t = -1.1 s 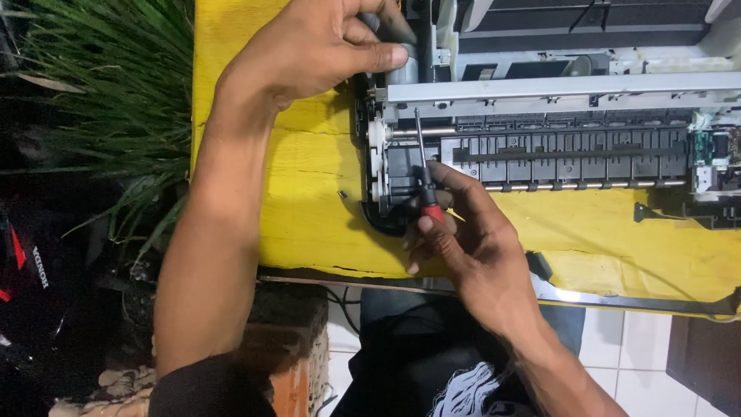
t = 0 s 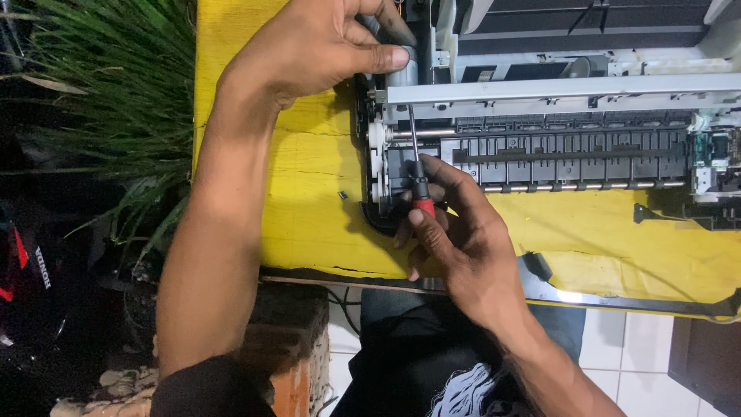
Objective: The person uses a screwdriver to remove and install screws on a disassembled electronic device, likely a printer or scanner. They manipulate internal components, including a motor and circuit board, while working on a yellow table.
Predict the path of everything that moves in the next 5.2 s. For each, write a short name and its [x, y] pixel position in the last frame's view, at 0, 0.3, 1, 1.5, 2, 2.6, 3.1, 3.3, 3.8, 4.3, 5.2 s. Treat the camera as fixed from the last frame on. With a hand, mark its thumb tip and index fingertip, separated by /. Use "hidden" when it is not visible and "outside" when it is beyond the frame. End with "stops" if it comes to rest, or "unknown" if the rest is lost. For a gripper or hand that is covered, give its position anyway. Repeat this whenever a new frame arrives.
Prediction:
left hand: [402, 60]/[401, 32] [402, 64]/[404, 43] [402, 70]/[402, 44] [403, 70]/[401, 42] [403, 69]/[404, 41] [403, 68]/[402, 43] [405, 66]/[407, 41] [405, 67]/[405, 41] [405, 68]/[404, 46] stops
right hand: [415, 215]/[423, 164] [414, 215]/[419, 164] [415, 214]/[421, 164] [412, 214]/[420, 162] [412, 208]/[410, 179] [424, 200]/[418, 168] [419, 205]/[403, 179] [426, 200]/[404, 172] [421, 202]/[421, 170] [419, 213]/[412, 169] [419, 206]/[406, 169]

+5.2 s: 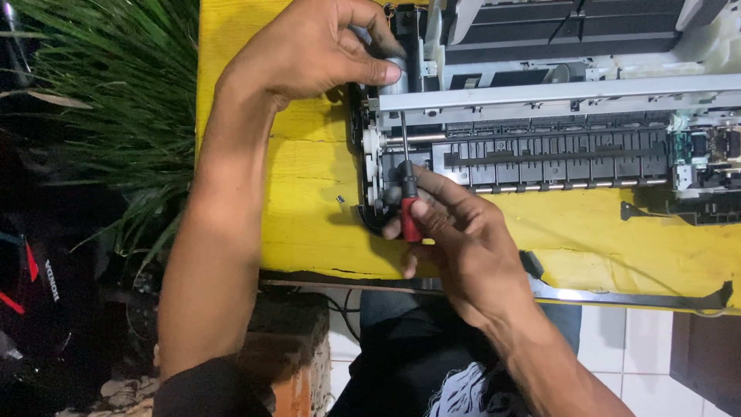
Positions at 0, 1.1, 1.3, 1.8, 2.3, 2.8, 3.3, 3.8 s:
red-handled screwdriver: [409, 180] [410, 181] [415, 181] [410, 179] [426, 184] [430, 172] stops
left hand: [396, 78]/[391, 61] [394, 77]/[391, 59] [394, 76]/[391, 59] [395, 76]/[390, 58] [397, 73]/[395, 57] [420, 79]/[416, 52] [421, 82]/[417, 71] [425, 86]/[416, 73]
right hand: [411, 209]/[399, 175] [403, 219]/[404, 176] [413, 214]/[402, 181] [413, 189]/[393, 175] [430, 205]/[410, 193] [432, 180]/[415, 176] [435, 181]/[415, 173] [428, 191]/[429, 174]

